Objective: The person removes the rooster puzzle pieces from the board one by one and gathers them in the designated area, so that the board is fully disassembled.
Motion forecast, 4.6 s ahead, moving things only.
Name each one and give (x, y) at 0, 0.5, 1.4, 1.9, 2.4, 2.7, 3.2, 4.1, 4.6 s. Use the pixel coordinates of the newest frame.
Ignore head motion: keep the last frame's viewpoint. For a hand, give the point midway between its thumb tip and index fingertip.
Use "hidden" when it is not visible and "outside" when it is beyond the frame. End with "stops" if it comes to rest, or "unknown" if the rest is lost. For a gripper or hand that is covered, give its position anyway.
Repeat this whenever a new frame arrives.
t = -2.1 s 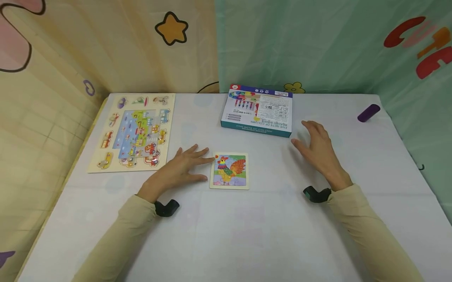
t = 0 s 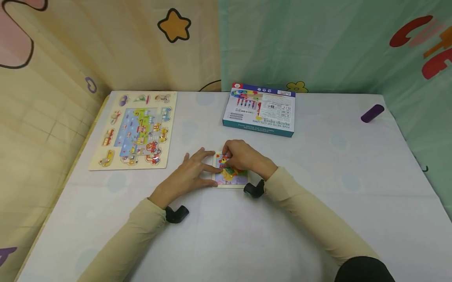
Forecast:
jigsaw piece with red sun and rooster head: (222, 159) (221, 159) (221, 159) (221, 159) (232, 156) (248, 156) (260, 159) stops
right hand: (222, 161) (222, 161) (222, 155) (221, 156) (233, 152) (248, 151) (262, 154) stops

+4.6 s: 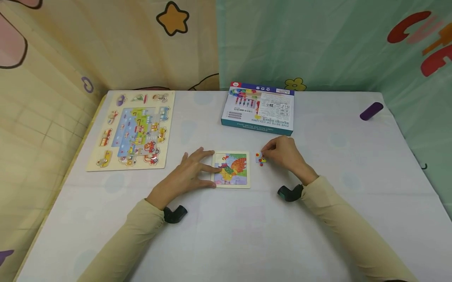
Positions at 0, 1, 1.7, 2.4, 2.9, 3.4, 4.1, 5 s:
right hand: (263, 153) (238, 155) (223, 160) (222, 159) (226, 156) (227, 159) (227, 159) (232, 155)

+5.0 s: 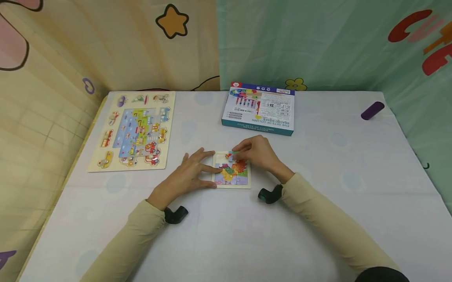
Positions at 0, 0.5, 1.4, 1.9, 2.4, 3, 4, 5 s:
light blue jigsaw piece with red comb: (232, 157) (252, 157) (275, 159) (274, 158) (274, 158) (274, 159) hidden (279, 159)
right hand: (232, 155) (252, 154) (277, 155) (277, 156) (277, 157) (277, 157) (241, 154) (237, 153)

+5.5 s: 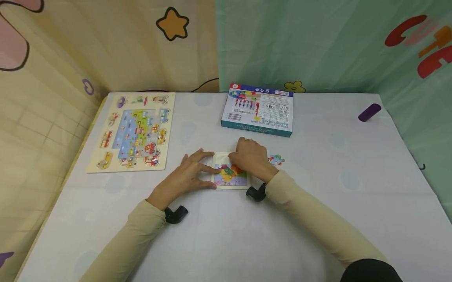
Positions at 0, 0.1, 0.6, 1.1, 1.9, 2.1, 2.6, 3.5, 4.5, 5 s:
green and orange rooster tail jigsaw piece: hidden hidden (240, 162) (241, 161) (247, 160) (257, 160) (275, 160) (291, 161) (291, 161) hidden
right hand: (235, 155) (235, 154) (234, 155) (237, 157) (246, 155) (256, 155) (276, 155) (292, 156) (291, 156) (255, 160)

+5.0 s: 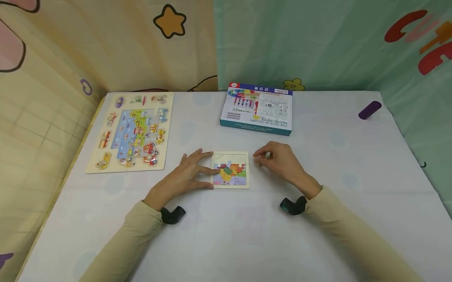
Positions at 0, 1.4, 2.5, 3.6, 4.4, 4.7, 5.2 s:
purple and green jigsaw piece: (220, 168) (219, 170) (220, 170) (230, 168) (257, 170) stops
left hand: (214, 182) (214, 172) unknown
right hand: (254, 159) (221, 171) (220, 174) (233, 167) (259, 169) (263, 169) (264, 170)

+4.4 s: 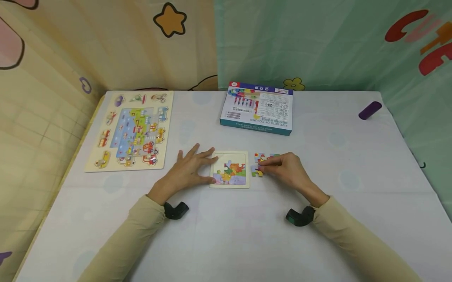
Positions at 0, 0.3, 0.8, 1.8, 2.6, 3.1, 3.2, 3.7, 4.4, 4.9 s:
green and yellow rooster body jigsaw piece: (230, 169) (230, 169) (230, 169) (230, 169) (230, 169) (229, 169) (229, 169) (229, 168) (232, 169) (256, 172)
right hand: (259, 168) (263, 169) (264, 170) (264, 170) (247, 165) (233, 168) (233, 168) (231, 168) (234, 167) (259, 169)

